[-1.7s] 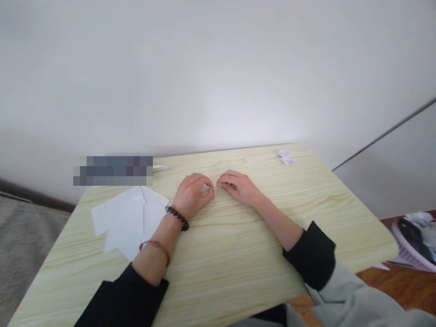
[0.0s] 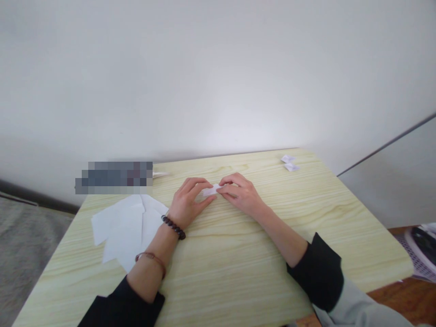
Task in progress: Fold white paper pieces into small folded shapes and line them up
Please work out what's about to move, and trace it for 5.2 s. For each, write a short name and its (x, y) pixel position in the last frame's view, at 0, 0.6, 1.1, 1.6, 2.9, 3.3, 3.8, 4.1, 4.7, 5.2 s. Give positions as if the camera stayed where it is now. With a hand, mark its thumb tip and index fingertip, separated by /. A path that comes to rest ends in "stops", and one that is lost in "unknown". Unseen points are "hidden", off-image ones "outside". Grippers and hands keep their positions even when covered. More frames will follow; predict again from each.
left hand: (214, 195)/(213, 187) (213, 194)/(215, 195) (213, 194)/(207, 196) (216, 196)/(208, 189) (211, 193)/(212, 194) (210, 192)/(212, 193) (213, 192)/(213, 180) (213, 192)/(212, 185) (212, 191)/(212, 190) (213, 192)/(215, 191)
right hand: (221, 191)/(217, 195) (219, 195)/(215, 196) (220, 192)/(218, 194) (221, 191)/(220, 193) (223, 188)/(220, 180) (222, 188)/(221, 186) (221, 191)/(225, 191) (220, 194)/(223, 194) (223, 188)/(220, 187) (221, 190)/(217, 189)

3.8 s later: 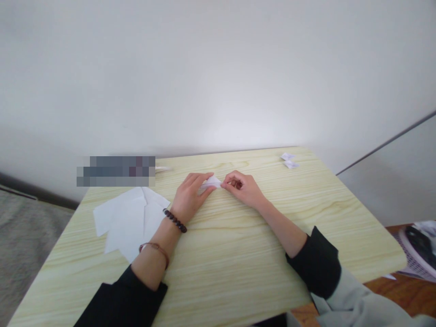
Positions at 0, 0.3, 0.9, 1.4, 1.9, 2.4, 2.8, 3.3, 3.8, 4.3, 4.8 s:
left hand: (214, 187)/(214, 175) (214, 186)/(213, 180) (213, 185)/(213, 185) (214, 187)/(215, 186) (216, 188)/(217, 187) (215, 188)/(217, 187) (214, 187)/(217, 187) (210, 185)/(214, 181) (209, 185)/(212, 184) (214, 187)/(215, 184) (215, 185)/(214, 189)
right hand: (222, 186)/(225, 186) (220, 189)/(223, 189) (224, 183)/(221, 182) (222, 185)/(218, 184) (221, 186)/(218, 188) (221, 187)/(221, 189) (221, 187)/(220, 184) (225, 182)/(222, 185) (222, 183)/(222, 187) (223, 182)/(221, 176) (222, 187)/(217, 189)

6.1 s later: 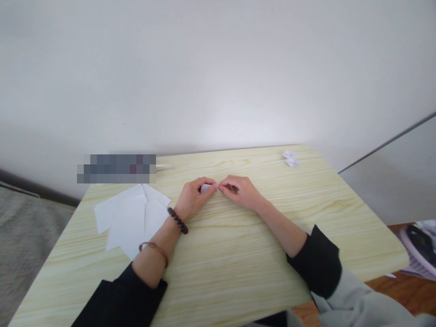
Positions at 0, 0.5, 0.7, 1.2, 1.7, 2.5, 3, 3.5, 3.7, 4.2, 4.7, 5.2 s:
small folded white paper: (208, 189) (209, 189) (209, 189) (209, 189) (209, 189) (216, 177) stops
left hand: (218, 185)/(217, 188) (217, 187)/(217, 189) (217, 185)/(217, 190) (218, 187)/(217, 190) (219, 187)/(218, 191) (214, 183)/(210, 180) (213, 181)/(211, 179) (210, 177)/(206, 176) (210, 177)/(206, 178) (210, 180)/(211, 179) (209, 180)/(209, 182) (209, 179)/(205, 181)
right hand: (221, 189)/(219, 192) (222, 189)/(221, 193) (223, 189)/(220, 194) (223, 190)/(220, 195) (222, 191)/(221, 196) (224, 179)/(221, 172) (224, 179)/(219, 181) (223, 180)/(221, 179) (224, 180)/(222, 178) (225, 181)/(219, 181) (223, 181)/(219, 176) (222, 182)/(218, 180)

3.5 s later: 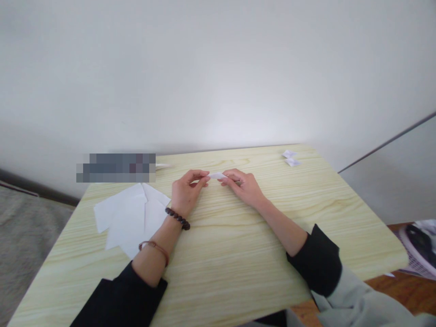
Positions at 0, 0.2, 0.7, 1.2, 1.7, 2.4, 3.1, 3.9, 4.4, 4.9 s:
left hand: (210, 177)/(206, 176) (210, 176)/(206, 177) (210, 179)/(211, 178) (209, 179)/(209, 181) (209, 178)/(205, 180) (211, 175)/(209, 179) (211, 179)/(210, 184) (213, 180)/(211, 183) (214, 181)/(213, 185) (216, 183)/(215, 189)

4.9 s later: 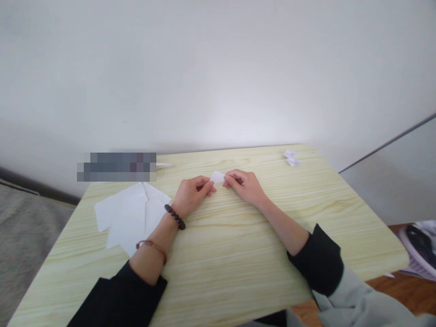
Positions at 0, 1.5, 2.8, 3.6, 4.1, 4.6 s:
left hand: (215, 183)/(215, 189) (215, 179)/(214, 188) (217, 186)/(216, 169) (219, 189)/(216, 175) stops

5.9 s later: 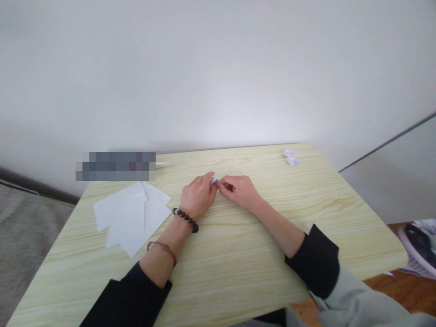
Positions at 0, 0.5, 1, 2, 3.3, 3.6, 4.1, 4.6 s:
left hand: (213, 184)/(213, 175) (211, 183)/(212, 177) (210, 185)/(212, 176) (221, 184)/(219, 173) (217, 176)/(220, 180) (216, 176)/(220, 179) (219, 177)/(219, 180) (220, 182)/(219, 182)

